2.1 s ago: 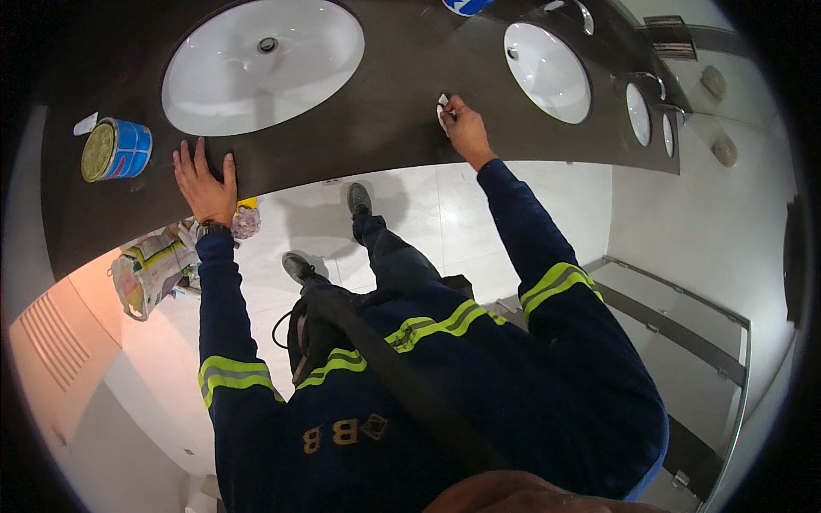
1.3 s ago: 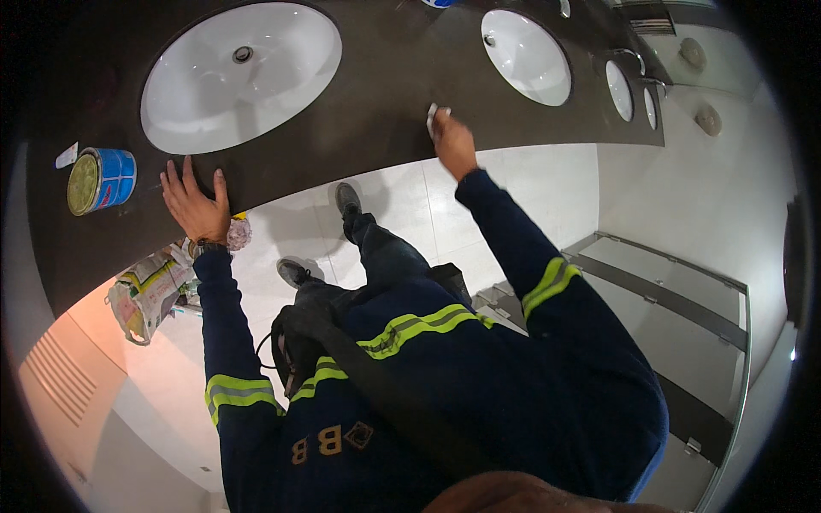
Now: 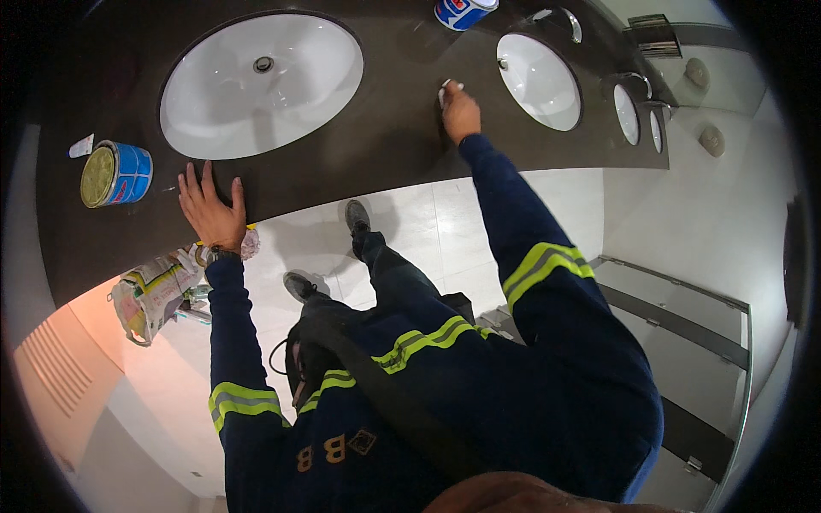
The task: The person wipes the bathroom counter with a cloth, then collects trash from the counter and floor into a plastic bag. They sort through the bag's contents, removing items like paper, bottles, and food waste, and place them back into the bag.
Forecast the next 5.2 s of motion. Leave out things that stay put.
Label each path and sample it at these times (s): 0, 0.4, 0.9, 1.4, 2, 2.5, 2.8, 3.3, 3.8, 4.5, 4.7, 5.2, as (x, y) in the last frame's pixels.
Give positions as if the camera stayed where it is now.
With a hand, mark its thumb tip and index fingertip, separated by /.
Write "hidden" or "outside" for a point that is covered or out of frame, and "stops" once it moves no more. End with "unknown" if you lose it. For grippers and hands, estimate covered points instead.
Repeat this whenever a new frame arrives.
small white cloth: (445, 91) (440, 88) (432, 97) (477, 87) (457, 74) (431, 137) (437, 122) (451, 98) (449, 100) (363, 169) (465, 78) (436, 154)
dark blue can with white lid: (464, 12) (464, 12) (464, 12) (464, 12) (464, 12) (464, 12) (464, 12) (464, 12) (464, 12) (464, 12) (469, 8) (448, 18)
left hand: (236, 177)/(207, 158) (234, 178)/(207, 159) (233, 180)/(206, 162) (233, 180)/(207, 161) (228, 182)/(203, 164) (225, 187)/(202, 168) (226, 184)/(202, 166) (227, 182)/(202, 164) (229, 183)/(204, 165) (355, 40)/(356, 0) outside (473, 25)/outside
right hand: (447, 93)/(445, 90) (436, 94)/(435, 86) (435, 107)/(428, 99) (471, 94)/(472, 88) (458, 83)/(459, 77) (428, 144)/(428, 129) (433, 133)/(432, 132) (446, 107)/(447, 104) (447, 107)/(448, 104) (384, 164)/(376, 149) (461, 90)/(462, 83) (431, 165)/(435, 165)

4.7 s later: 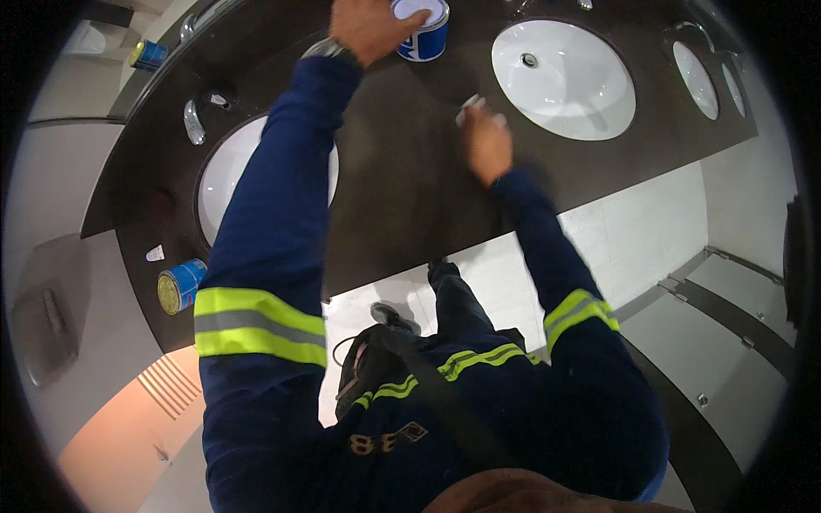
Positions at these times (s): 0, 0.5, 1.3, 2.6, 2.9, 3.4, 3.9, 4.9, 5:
small white cloth: (471, 109) (455, 213) (299, 349) hidden hidden hidden hidden hidden hidden
dark blue can with white lid: (422, 31) (430, 39) (303, 434) (259, 411) (242, 391) (244, 352) (273, 328) (261, 336) (259, 340)
left hand: (420, 12)/outside (451, 42)/outside (298, 452)/(275, 455) (252, 419)/(237, 413) (237, 402)/(219, 391) (241, 363)/(223, 350) (270, 339)/(262, 327) (259, 344)/(243, 330) (257, 348)/(244, 335)
right hand: (470, 126)/(470, 116) (449, 228)/(455, 225) (300, 352)/(299, 347) (263, 326)/(263, 323) (257, 336)/(258, 334) (269, 367)/(269, 361) (308, 383)/(309, 377) (254, 362)/(253, 353) (248, 352)/(243, 342)

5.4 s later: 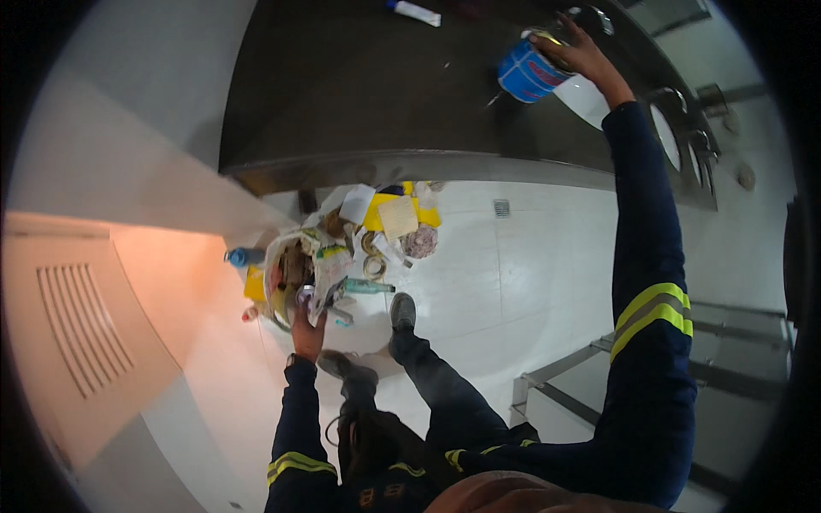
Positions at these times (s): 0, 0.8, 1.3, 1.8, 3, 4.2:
light blue can with gold lid: (535, 68) (553, 75) (522, 66) (532, 75) (335, 283) (335, 283)
white printed plastic sack: (305, 273) (305, 273) (305, 273) (305, 273) (305, 274) (286, 252)
roll of cream masking tape: (373, 265) (373, 265) (373, 265) (373, 265) (373, 265) (387, 277)
left hand: (323, 311)/(307, 293) (299, 335)/(280, 328) (306, 363)/(292, 362) (291, 336)/(277, 343) (297, 327)/(305, 329) (320, 315)/(320, 299)
right hand: (546, 45)/(550, 20) (570, 35)/(568, 18) (523, 13)/(519, 7) (547, 69)/(553, 24) (384, 248)/(386, 238) (397, 282)/(395, 272)

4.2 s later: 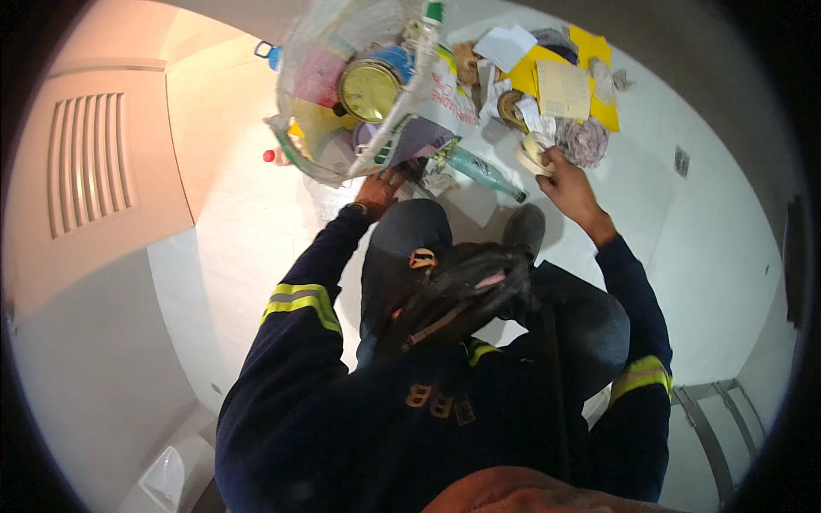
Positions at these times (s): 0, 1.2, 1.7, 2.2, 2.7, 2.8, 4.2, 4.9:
white printed plastic sack: (369, 92) (401, 60) (488, 51) (501, 52) (489, 57) (491, 56) (490, 44) (482, 56)
roll of cream masking tape: (534, 156) (468, 25) stops
small folded yellow sandpaper: (315, 119) (315, 119) (315, 119) (315, 119) (325, 118) (328, 115) hidden (450, 77)
left hand: (394, 198)/(401, 175) (312, 34)/(323, 37) outside/(385, 10) (311, 80)/(314, 83) (326, 131)/(327, 139) (339, 124)/(342, 131) (529, 79)/(522, 59) (381, 130)/(364, 118)
right hand: (542, 178)/(544, 158) (466, 75)/(462, 53) (543, 65)/(551, 47) (562, 67)/(569, 55) (563, 89)/(568, 80) (572, 94)/(575, 83) (560, 85)/(561, 74) (568, 100)/(567, 83)

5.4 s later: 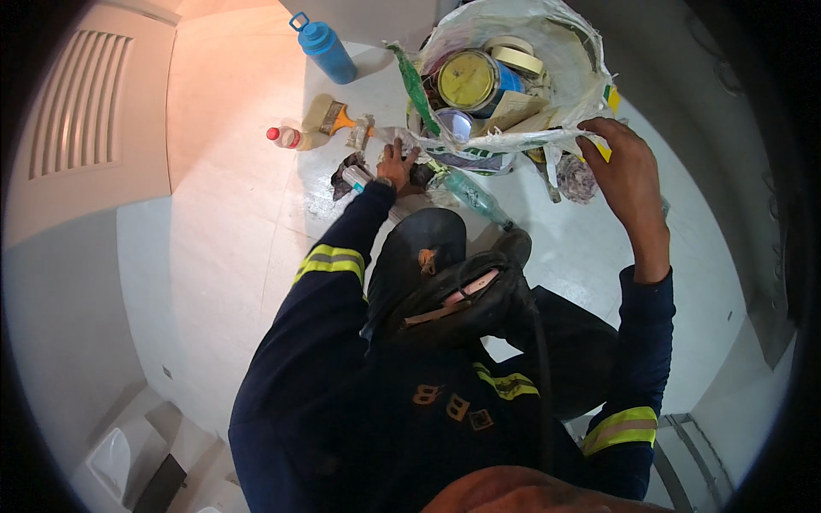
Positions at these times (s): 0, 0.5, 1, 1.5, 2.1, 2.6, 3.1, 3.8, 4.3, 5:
white printed plastic sack: (504, 87) (511, 88) (514, 93) (496, 104) (502, 96) (502, 92) (502, 92) (530, 87) (594, 111) (627, 128)
bunch of dark and pale rags: (417, 172) (354, 134) (551, 89) (529, 88) (529, 88) (529, 88) (529, 88) (529, 88) hidden hidden
bunch of crumpled wrappers and scraps: (351, 176) (351, 176) (351, 176) (351, 176) (359, 178) (367, 176) (409, 182) (321, 74) hidden hidden
stack of yellow and cream sandpaper sheets: hidden hidden hidden hidden hidden hidden hidden hidden (630, 151) (573, 119)
left hand: (412, 181)/(417, 151) (360, 152)/(353, 129) (542, 95)/(548, 56) (360, 113)/(352, 108) (390, 196)/(387, 184) (362, 185)/(352, 174) (409, 207)/(403, 167) (335, 82)/(326, 76) (523, 112)/(541, 101) (522, 112)/(542, 102)
right hand: (587, 141)/(589, 126) (586, 141)/(590, 128) (584, 138)/(587, 125) (583, 138)/(588, 127) (589, 141)/(590, 130) (587, 141)/(588, 132) (584, 137)/(586, 127) (590, 141)/(591, 130) (563, 141)/(557, 119) (576, 139)/(570, 145)

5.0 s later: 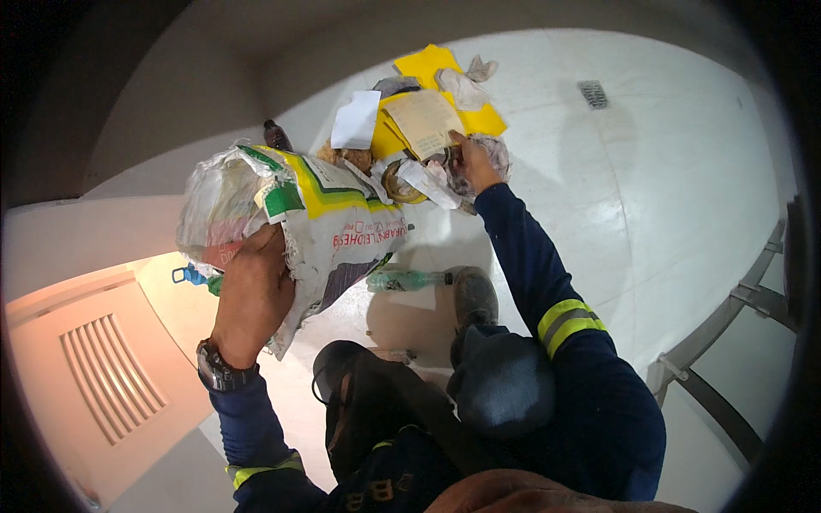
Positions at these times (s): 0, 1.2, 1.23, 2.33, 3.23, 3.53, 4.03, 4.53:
white printed plastic sack: (293, 228) (258, 346) (266, 357) outside stops
stack of yellow and cream sandpaper sheets: (422, 123) (206, 219) (219, 236) (130, 344) (204, 462) (158, 366) (169, 425) (164, 430)
left hand: (277, 270)/(283, 240) (233, 304)/(234, 287) (232, 306)/(232, 288) (163, 341)/(135, 290) (212, 468)/(196, 413) (173, 383)/(128, 350) (174, 378)/(177, 329) (159, 429)/(172, 362)
right hand: (450, 130)/(453, 139) (223, 140)/(239, 88) (231, 163)/(239, 106) (133, 230)/(154, 207) (173, 252)/(194, 238) (149, 303)/(160, 251) (158, 375)/(161, 316) (172, 331)/(151, 247)

